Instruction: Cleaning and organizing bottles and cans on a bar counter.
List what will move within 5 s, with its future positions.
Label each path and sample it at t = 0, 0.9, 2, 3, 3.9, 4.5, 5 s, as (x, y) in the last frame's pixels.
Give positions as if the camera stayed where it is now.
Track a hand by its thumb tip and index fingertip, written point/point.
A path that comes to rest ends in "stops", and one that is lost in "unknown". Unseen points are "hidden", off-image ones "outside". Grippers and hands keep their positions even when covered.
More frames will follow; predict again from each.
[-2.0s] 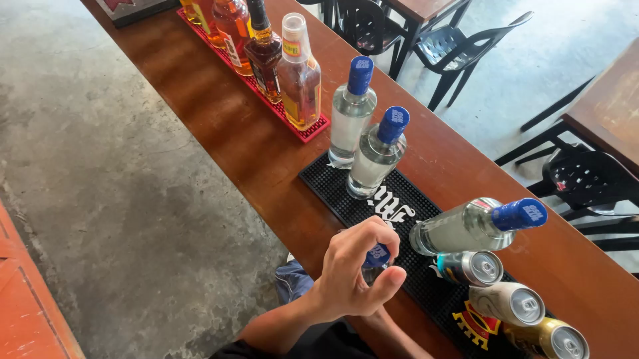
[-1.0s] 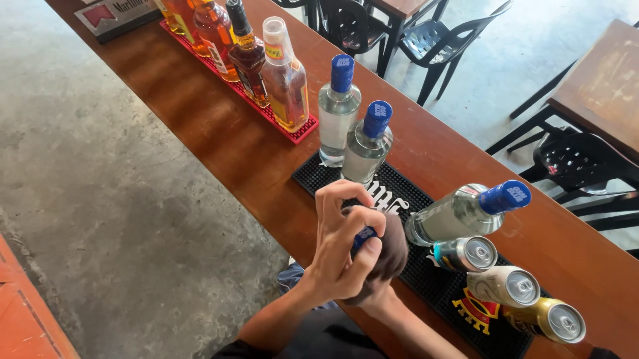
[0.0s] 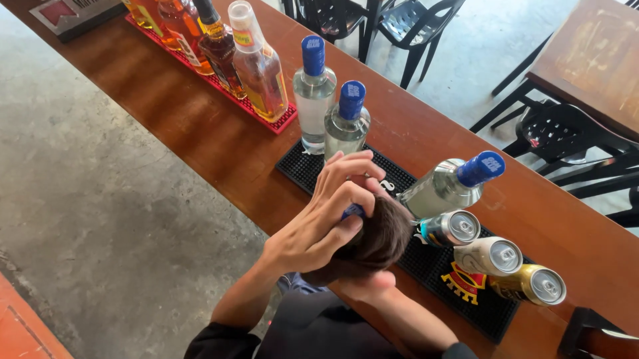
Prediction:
brown cleaning cloth: (377, 242) (362, 239) (312, 216) (307, 228) (291, 223) (338, 226) (327, 238)
clear gin bottle with blue cap: (351, 221) (346, 213) (344, 216) (342, 211) (336, 211) (355, 193) (364, 240)
left hand: (358, 222)/(366, 204) (347, 259)/(327, 240) (326, 213)/(323, 190) (326, 226)/(323, 206) (330, 241)/(316, 207) (364, 232)/(342, 194) (379, 244)/(370, 217)
right hand: (350, 243)/(348, 183) (371, 242)/(375, 184) (313, 236)/(352, 188) (323, 236)/(361, 191) (330, 246)/(348, 207) (376, 244)/(371, 220) (338, 239)/(351, 224)

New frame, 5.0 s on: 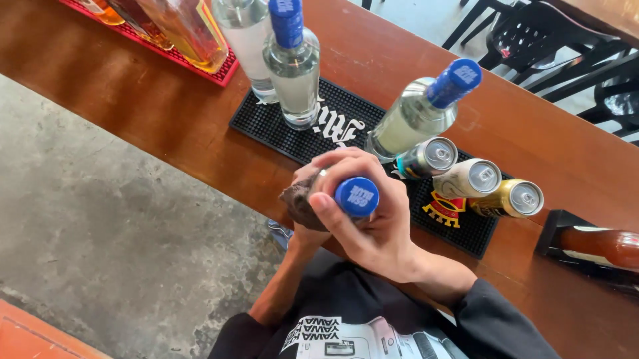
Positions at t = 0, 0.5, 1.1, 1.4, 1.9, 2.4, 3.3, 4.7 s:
brown cleaning cloth: (302, 200) (280, 190) (265, 169) (261, 159) (265, 161) (264, 163) (261, 162) (258, 149)
clear gin bottle with blue cap: (341, 195) (338, 146) (368, 112) (364, 117) (364, 114) (365, 111) (381, 111) (381, 111)
clear gin bottle with blue cap: (294, 68) (294, 68) (294, 68) (294, 68) (294, 68) (294, 68) (295, 71) (322, 82)
left hand: (357, 197)/(345, 169) (287, 180)/(284, 158) (272, 164)/(274, 147) (268, 153)/(272, 137) (271, 158)/(275, 139) (270, 159)/(276, 142) (271, 158)/(273, 143) (271, 146)/(275, 110)
right hand: (310, 201)/(321, 181) (305, 97)/(311, 117) (345, 58)/(349, 70) (343, 55)/(344, 70) (347, 46)/(353, 51) (396, 22)/(374, 42) outside/(300, 42) outside

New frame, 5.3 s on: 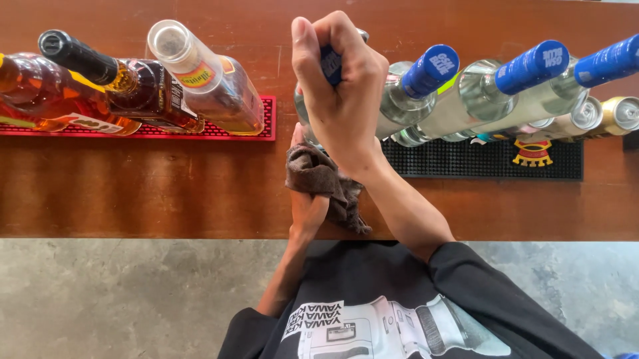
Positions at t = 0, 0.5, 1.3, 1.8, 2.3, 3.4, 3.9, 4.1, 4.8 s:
brown cleaning cloth: (321, 182) (316, 188) (397, 211) (454, 211) (477, 194) (506, 207) (524, 199) (493, 202) (529, 204)
clear gin bottle with blue cap and green label: (549, 95) (549, 95) (550, 86) (612, 84) outside (536, 186) (557, 188) (532, 187) (564, 192)
clear gin bottle with blue cap: (315, 100) (326, 94) (347, 108) stops
left hand: (333, 168)/(299, 128) (319, 175)/(300, 150) (410, 202)/(411, 197) (475, 195)/(475, 185) (487, 171)/(484, 163) (547, 191)/(525, 164) (558, 184)/(545, 160) (542, 196)/(520, 158) (587, 216)/(558, 151)
right hand: (301, 28)/(309, 62) (297, 47)/(304, 47) outside outside outside outside outside outside outside

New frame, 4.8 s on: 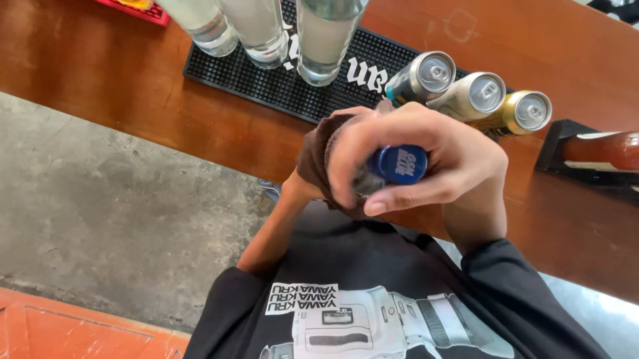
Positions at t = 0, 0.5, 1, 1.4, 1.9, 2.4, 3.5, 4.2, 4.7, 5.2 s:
brown cleaning cloth: (319, 160) (322, 175) (321, 165) (309, 157) (327, 163) (298, 145) (360, 161) (303, 151) (309, 178) (326, 160)
clear gin bottle with blue cap and green label: (367, 165) (368, 138) (361, 156) (350, 152) (365, 156) (353, 144) (368, 156) (356, 159) (355, 163) (375, 158)
left hand: (368, 188)/(360, 117) (366, 174)/(326, 121) (375, 173)/(342, 107) (360, 168)/(339, 118) (403, 173)/(381, 112) (328, 147)/(327, 119) (405, 158)/(403, 113) (341, 138)/(348, 117) (353, 159)/(328, 143) (363, 164)/(342, 131)
right hand: (366, 207)/(359, 178) (378, 115)/(400, 100) (346, 167)/(369, 148) (408, 164)/(367, 145) (381, 167)/(359, 134) (398, 147)/(354, 140) (339, 166)/(361, 122) (315, 206)/(341, 144) (323, 162)/(356, 134) (354, 150)/(373, 150)

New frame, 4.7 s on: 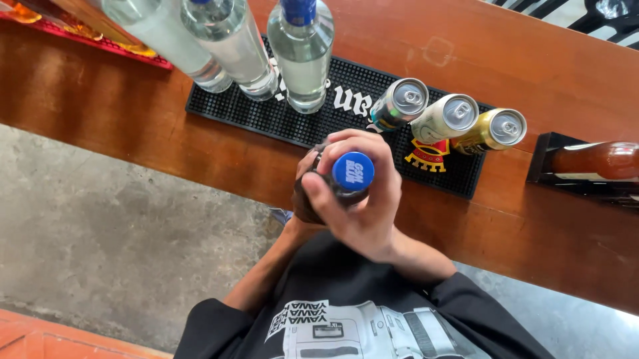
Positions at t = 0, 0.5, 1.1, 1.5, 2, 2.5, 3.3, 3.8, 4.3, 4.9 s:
brown cleaning cloth: (306, 194) (323, 177) (331, 184) (331, 193) (342, 194) (358, 221) (410, 227) (453, 226) (520, 224) (552, 185)
clear gin bottle with blue cap and green label: (341, 179) (364, 174) (381, 103) (376, 72) (392, 69) (384, 46) stops
gold beer can: (491, 132) (491, 132) (491, 132) (491, 132) (491, 132) (491, 132) (491, 132) (491, 132) (507, 105) (522, 140)
left hand: (349, 175)/(322, 161) (360, 180)/(338, 149) (378, 180)/(322, 136) (361, 196)/(325, 162) (369, 207)/(335, 161) (376, 210)/(373, 175) (422, 263)/(427, 227) (435, 187)/(419, 183) (486, 140)/(512, 82) (516, 167)/(532, 103)
right hand: (309, 179)/(338, 152) (334, 167)/(353, 167) (376, 42)/(380, 61) (372, 11)/(374, 28) (387, 26)/(395, 26) (408, 178)/(406, 176) (398, 200)/(387, 188) (390, 233)/(384, 224) (413, 175)/(410, 172) (509, 158)/(513, 154)

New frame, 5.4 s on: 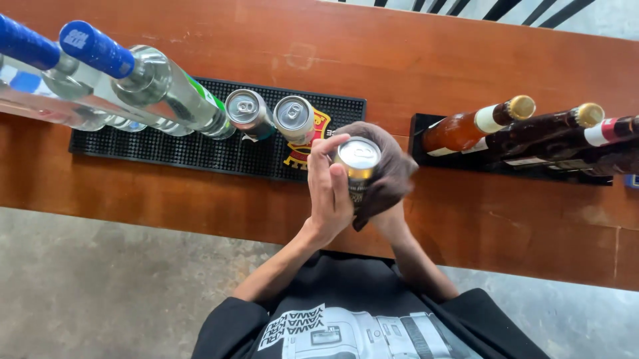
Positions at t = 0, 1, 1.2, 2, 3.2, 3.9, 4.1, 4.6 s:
brown cleaning cloth: (387, 172) (379, 159) (385, 161) (390, 168) (401, 176) (400, 163) (402, 179) (398, 178)
gold beer can: (356, 170) (352, 173) (359, 170) (358, 172) (375, 169) (369, 163) (372, 177) (375, 177)
left hand: (338, 164)/(346, 137) (335, 138)/(354, 136) (330, 141)/(348, 130) (345, 161)/(351, 133) (353, 171)/(370, 142) (387, 181)/(343, 132) (363, 178)/(355, 129) (354, 168)/(372, 143)
right hand: (350, 174)/(359, 145) (353, 188)/(376, 144) (358, 202)/(367, 167) (355, 172)/(359, 144) (390, 162)/(383, 145) (364, 164)/(368, 135) (375, 153)/(368, 134) (389, 158)/(376, 141)

